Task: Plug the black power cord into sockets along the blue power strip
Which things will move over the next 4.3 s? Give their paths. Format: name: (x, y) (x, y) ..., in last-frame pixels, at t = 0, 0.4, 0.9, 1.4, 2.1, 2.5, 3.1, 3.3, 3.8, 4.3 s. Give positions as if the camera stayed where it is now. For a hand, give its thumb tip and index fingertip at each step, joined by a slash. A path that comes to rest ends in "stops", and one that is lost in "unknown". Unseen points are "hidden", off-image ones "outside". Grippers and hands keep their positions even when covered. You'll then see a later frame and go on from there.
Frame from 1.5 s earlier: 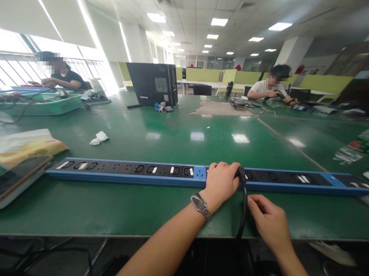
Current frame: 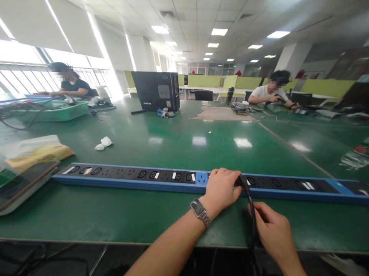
black power cord with plug: (251, 205) (251, 204) (252, 203) (266, 197) (320, 206) (317, 209) (197, 201) (156, 202) (152, 208) (156, 209)
left hand: (242, 188)/(242, 175) (243, 194)/(236, 178) (242, 194)/(235, 178) (229, 192)/(227, 175) (227, 192)/(227, 176) (228, 193)/(227, 176) (201, 171)/(198, 159) (168, 166)/(163, 158) (165, 180)/(166, 168) (163, 175)/(168, 166)
right hand: (250, 207)/(247, 209) (252, 206)/(248, 208) (259, 198)/(253, 206) (259, 171)/(252, 180) (295, 176)/(305, 195) (303, 179)/(302, 196) (235, 191)/(229, 197) (239, 211)/(238, 219) (234, 211)/(235, 220) (235, 211)/(236, 222)

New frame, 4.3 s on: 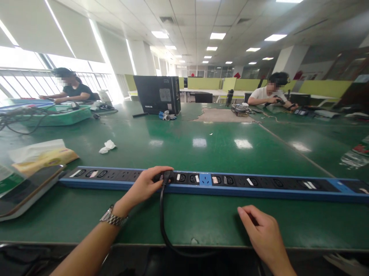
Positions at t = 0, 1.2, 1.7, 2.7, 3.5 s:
black power cord with plug: (162, 209) (211, 208) (211, 206) (262, 203) (259, 209)
left hand: (168, 176)/(172, 167) (206, 186)/(211, 174) (201, 184)/(204, 167) (211, 193)/(204, 170) (211, 193)/(205, 170)
right hand: (239, 210)/(240, 221) (238, 209)/(240, 220) (206, 175)/(200, 187) (247, 173)/(248, 187) (245, 178)/(244, 190)

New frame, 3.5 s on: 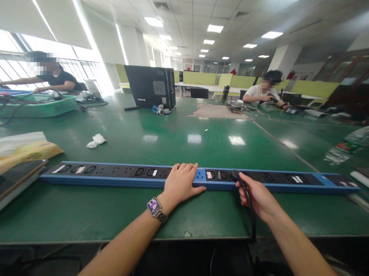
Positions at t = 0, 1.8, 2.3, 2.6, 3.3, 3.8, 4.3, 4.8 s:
black power cord with plug: (250, 202) (309, 204) (305, 203) (305, 203) (215, 208) (150, 205) (151, 203) (154, 203)
left hand: (205, 188)/(199, 166) (204, 187)/(198, 165) (204, 188)/(198, 165) (205, 187)/(198, 166) (211, 185)/(216, 169) (158, 177)/(160, 167) (159, 174)/(164, 167) (165, 178)/(165, 169)
right hand: (237, 174)/(236, 185) (287, 166)/(295, 178) (281, 149)/(290, 160) (288, 171)/(300, 183) (218, 193)/(224, 208) (238, 199)/(237, 209) (241, 201)/(239, 211) (239, 202)/(237, 213)

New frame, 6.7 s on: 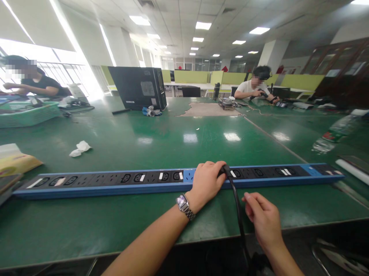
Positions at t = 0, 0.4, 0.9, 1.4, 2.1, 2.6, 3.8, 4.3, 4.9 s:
black power cord with plug: (236, 199) (236, 199) (237, 198) (238, 199) (239, 199) (289, 187) (260, 199) (136, 213) (134, 211)
left hand: (225, 174)/(227, 166) (225, 175)/(227, 167) (226, 175)/(228, 167) (225, 178)/(225, 170) (226, 189)/(218, 168) (226, 188)/(218, 168) (232, 188)/(227, 161) (151, 180)/(149, 171) (149, 175)/(146, 165)
right hand: (245, 193)/(243, 205) (245, 194)/(243, 204) (244, 194)/(242, 205) (242, 194)/(241, 206) (240, 181)/(235, 192) (275, 147)/(272, 165) (243, 167)/(249, 182) (230, 194)/(234, 205) (232, 193)/(234, 204)

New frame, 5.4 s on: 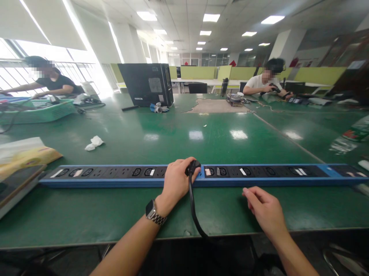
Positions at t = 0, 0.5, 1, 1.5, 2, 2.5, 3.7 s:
black power cord with plug: (191, 198) (201, 200) (203, 197) (253, 197) (245, 197) (250, 199) (285, 191)
left hand: (199, 169)/(198, 164) (200, 175)/(201, 168) (202, 169)/(206, 158) (237, 174)/(238, 166) (233, 175)/(234, 166) (237, 177)/(238, 168) (224, 184)/(222, 166)
right hand: (244, 190)/(243, 200) (243, 189)/(243, 201) (243, 189)/(244, 201) (251, 187)/(253, 201) (248, 187)/(249, 200) (248, 189)/(248, 200) (280, 154)/(274, 171)

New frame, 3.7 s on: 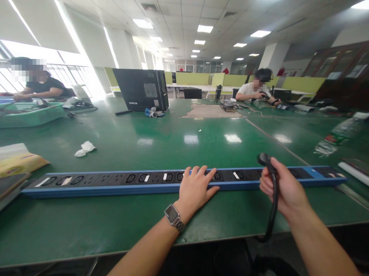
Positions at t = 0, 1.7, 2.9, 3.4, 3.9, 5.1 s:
black power cord with plug: (276, 193) (298, 200) (176, 202) (183, 209) (162, 198) (140, 211)
left hand: (219, 188)/(217, 170) (220, 187)/(217, 170) (180, 171)/(180, 159) (182, 171)/(182, 160) (163, 164)/(156, 154) (157, 180)/(156, 171)
right hand: (270, 158)/(265, 174) (278, 172)/(287, 185) unknown

